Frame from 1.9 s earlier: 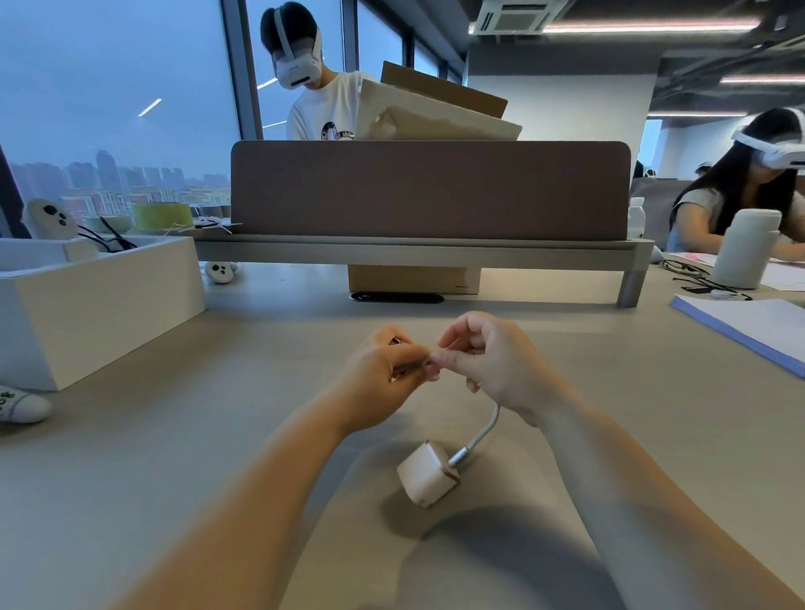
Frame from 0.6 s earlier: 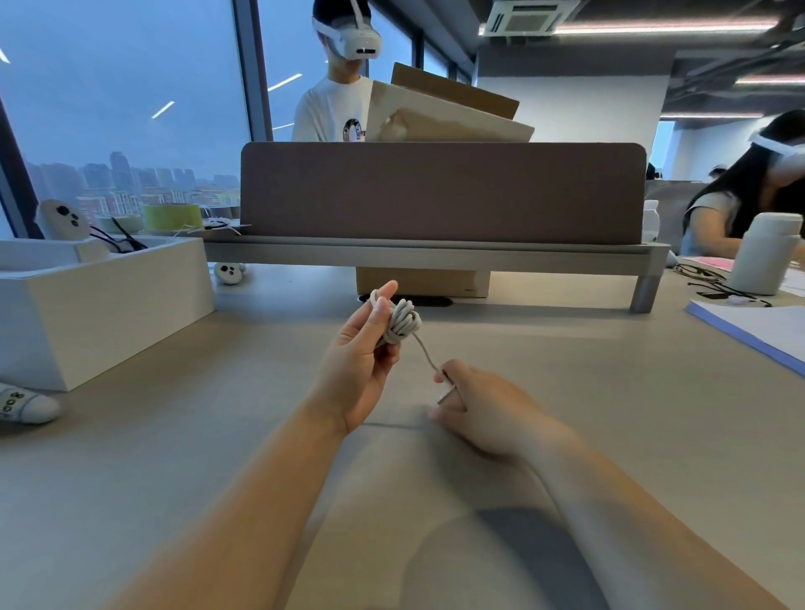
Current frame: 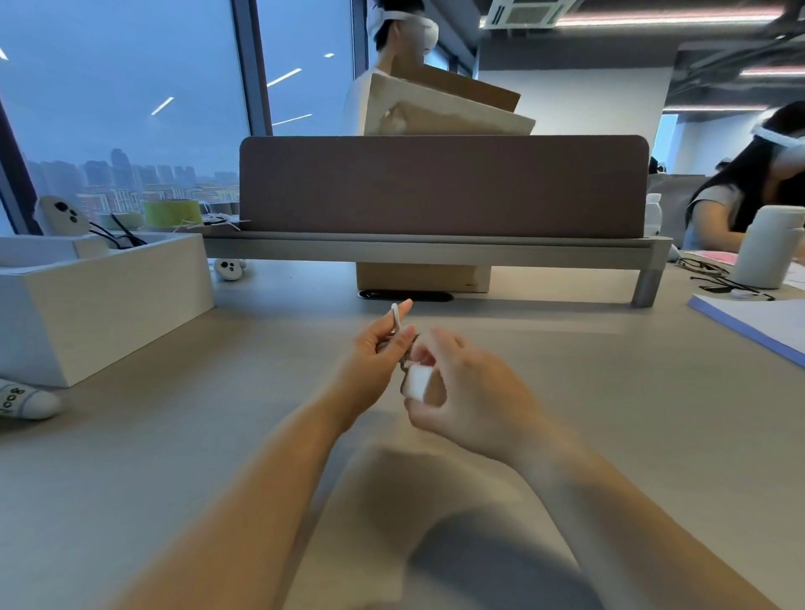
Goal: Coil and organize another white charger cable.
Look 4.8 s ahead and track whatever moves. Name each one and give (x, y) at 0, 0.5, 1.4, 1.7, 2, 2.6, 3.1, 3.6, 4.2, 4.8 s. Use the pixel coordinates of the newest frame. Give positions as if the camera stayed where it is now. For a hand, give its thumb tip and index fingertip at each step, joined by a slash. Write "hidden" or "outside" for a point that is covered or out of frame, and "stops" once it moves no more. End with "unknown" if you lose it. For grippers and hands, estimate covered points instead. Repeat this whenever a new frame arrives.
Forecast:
white charger with cable: (413, 365) (432, 343) (450, 367) (441, 372) (447, 363) (452, 355) (446, 331) (414, 353) (423, 336) (444, 334)
left hand: (411, 324)/(413, 296) (430, 331)/(448, 329) (448, 354)/(462, 367) (459, 351)/(453, 370) (469, 371)/(460, 369) (458, 361)/(460, 341) (426, 322)/(446, 322) (408, 314)/(413, 302) (420, 325)/(426, 303) (427, 328)/(446, 330)
right hand: (400, 395)/(410, 356) (422, 336)/(429, 323) (450, 309)/(425, 341) (448, 310)/(425, 341) (465, 296)/(443, 341) (476, 306)/(444, 319) (443, 335)/(451, 308) (411, 401)/(417, 364) (412, 355)/(425, 325) (454, 314)/(451, 306)

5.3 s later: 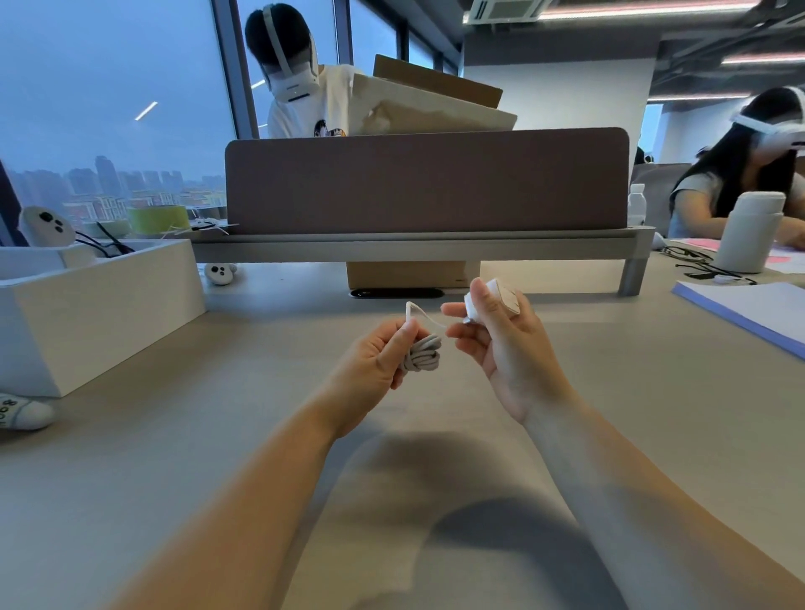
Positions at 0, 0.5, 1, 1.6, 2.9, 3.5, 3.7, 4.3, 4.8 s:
white charger with cable: (438, 337) (419, 352) (417, 349) (428, 340) (452, 369) (398, 333) (395, 343) (421, 342) (423, 356)
left hand: (413, 321)/(433, 347) (404, 309)/(418, 360) (393, 302)/(397, 359) (418, 321)/(434, 321) (451, 330)/(484, 327) (391, 298)/(376, 259) (392, 307)/(380, 268) (419, 324)/(430, 317) (420, 348)/(435, 332)
right hand: (477, 281)/(468, 282) (403, 357)/(412, 336) (400, 363)/(399, 346) (407, 345)/(407, 330) (466, 288)/(472, 301) (396, 398)/(392, 373) (395, 414)/(391, 388) (428, 308)/(427, 324) (426, 330)/(405, 324)

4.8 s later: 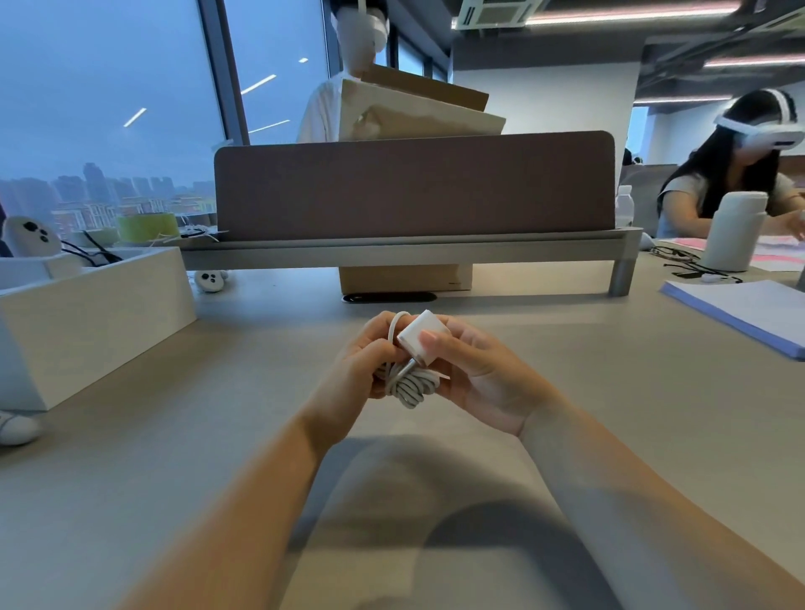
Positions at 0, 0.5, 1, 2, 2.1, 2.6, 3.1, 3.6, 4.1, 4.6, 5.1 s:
white charger with cable: (414, 361) (413, 367) (414, 366) (406, 358) (403, 356) (408, 353) (405, 343) (416, 348) (424, 354) (422, 356) (425, 362)
left hand: (410, 354)/(426, 337) (425, 336)/(428, 334) (417, 339)/(428, 333) (414, 349)/(420, 332) (410, 346)/(417, 328) (411, 330)/(420, 322) (391, 313)/(410, 293) (415, 329)/(432, 311) (416, 328)/(440, 315) (417, 328)/(425, 317) (411, 322)/(425, 320)
right hand: (416, 335)/(396, 329) (421, 349)/(411, 329) (433, 342)/(406, 327) (428, 344)/(405, 322) (429, 341)/(414, 312) (413, 328)/(426, 317) (394, 356)/(405, 328) (412, 341)/(412, 322) (419, 342)/(407, 314) (414, 335)/(420, 313) (416, 338)/(419, 321)

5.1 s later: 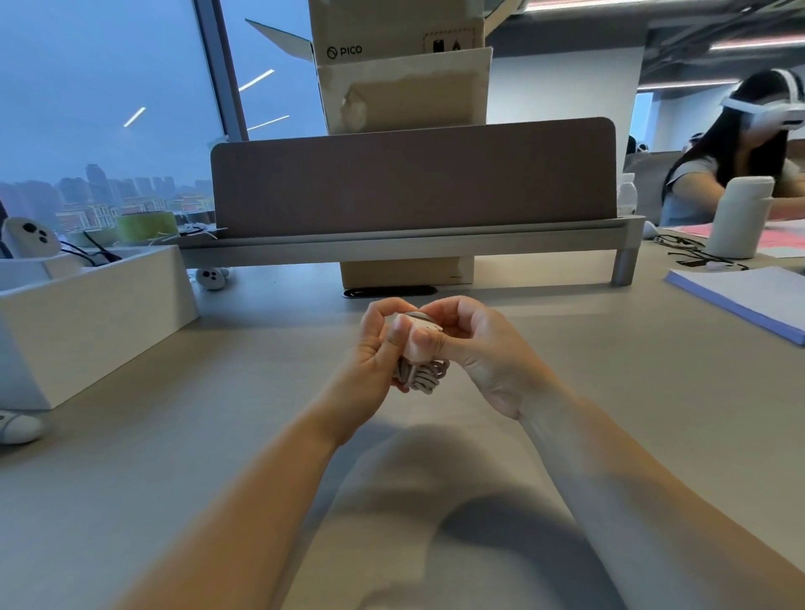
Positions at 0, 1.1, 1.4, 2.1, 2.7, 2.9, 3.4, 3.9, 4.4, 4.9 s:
white charger with cable: (421, 355) (420, 344) (419, 345) (419, 350) (428, 350) (432, 352) (422, 350) (425, 354) (425, 361) (444, 358)
left hand: (407, 316)/(421, 313) (416, 339)/(406, 318) (409, 334)/(408, 322) (408, 326)/(408, 315) (428, 348)/(416, 316) (446, 351)/(422, 311) (426, 341)/(409, 310) (425, 344)/(428, 322) (427, 363)/(413, 315) (436, 375)/(426, 354)
right hand: (412, 331)/(415, 314) (413, 335)/(414, 307) (416, 331)/(413, 304) (412, 330)/(416, 308) (413, 320)/(426, 308) (418, 317)/(431, 310) (425, 324)/(422, 313) (428, 325)/(441, 326) (420, 323)/(417, 333) (449, 298)/(436, 327)

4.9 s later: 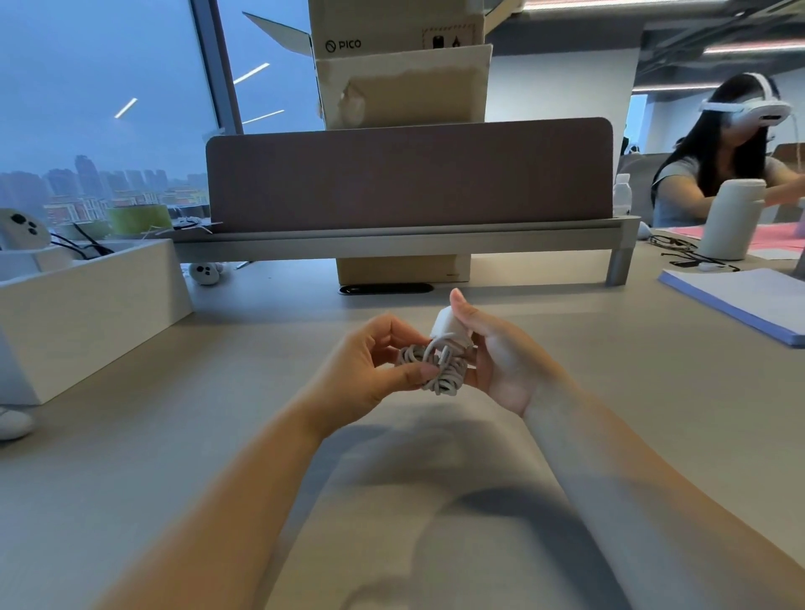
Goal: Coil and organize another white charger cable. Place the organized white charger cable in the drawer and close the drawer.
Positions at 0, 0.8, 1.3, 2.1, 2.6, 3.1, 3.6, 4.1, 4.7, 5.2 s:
white charger with cable: (443, 355) (454, 350) (447, 357) (463, 387) (466, 344) (390, 310) (405, 332) (410, 333) (358, 321) outside
left hand: (435, 372)/(425, 351) (455, 358)/(447, 341) (438, 397)/(452, 338) (449, 418)/(480, 380) (443, 358)/(464, 329) (381, 308)/(374, 298) (404, 344)/(396, 318) (436, 360)/(395, 301) (374, 344)/(346, 306) outside
right hand: (449, 295)/(434, 324) (447, 303)/(441, 329) (440, 298)/(441, 327) (475, 295)/(477, 318) (492, 280)/(488, 303) (419, 334)/(437, 323) (402, 346)/(426, 332) (421, 316)/(431, 341) (393, 303)/(393, 317) outside

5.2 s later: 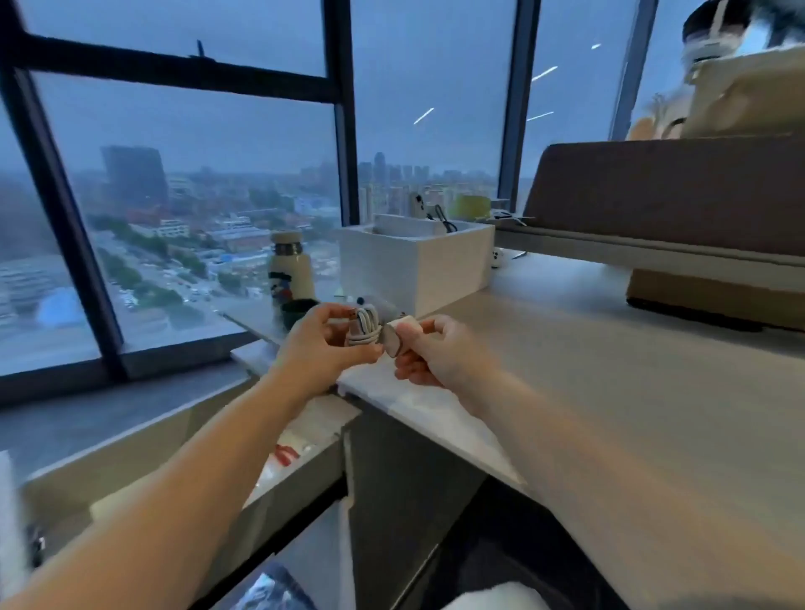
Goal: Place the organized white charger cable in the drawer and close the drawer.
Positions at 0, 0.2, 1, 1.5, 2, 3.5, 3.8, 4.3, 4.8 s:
white charger with cable: (374, 331) (260, 365) (129, 513) (162, 520) (162, 529) (152, 533) (152, 533) hidden hidden
light wooden drawer: (189, 472) (189, 472) (189, 472) (189, 472) (189, 472) (186, 495) (199, 494) (215, 465) (259, 436)
left hand: (384, 355)/(358, 316) (285, 388)/(259, 359) (158, 540)/(141, 514) (181, 537)/(176, 531) (169, 540)/(189, 533) (52, 517)/outside (70, 512)/(31, 552) (187, 481)/(173, 498) (265, 470)/(278, 465)
right hand: (398, 322)/(402, 335) (294, 352)/(298, 364) (152, 499)/(162, 505) (187, 501)/(162, 519) (182, 504)/(166, 515) (182, 471)/(187, 473) (197, 466)/(206, 461) (235, 462)/(243, 447) (293, 441)/(296, 420)

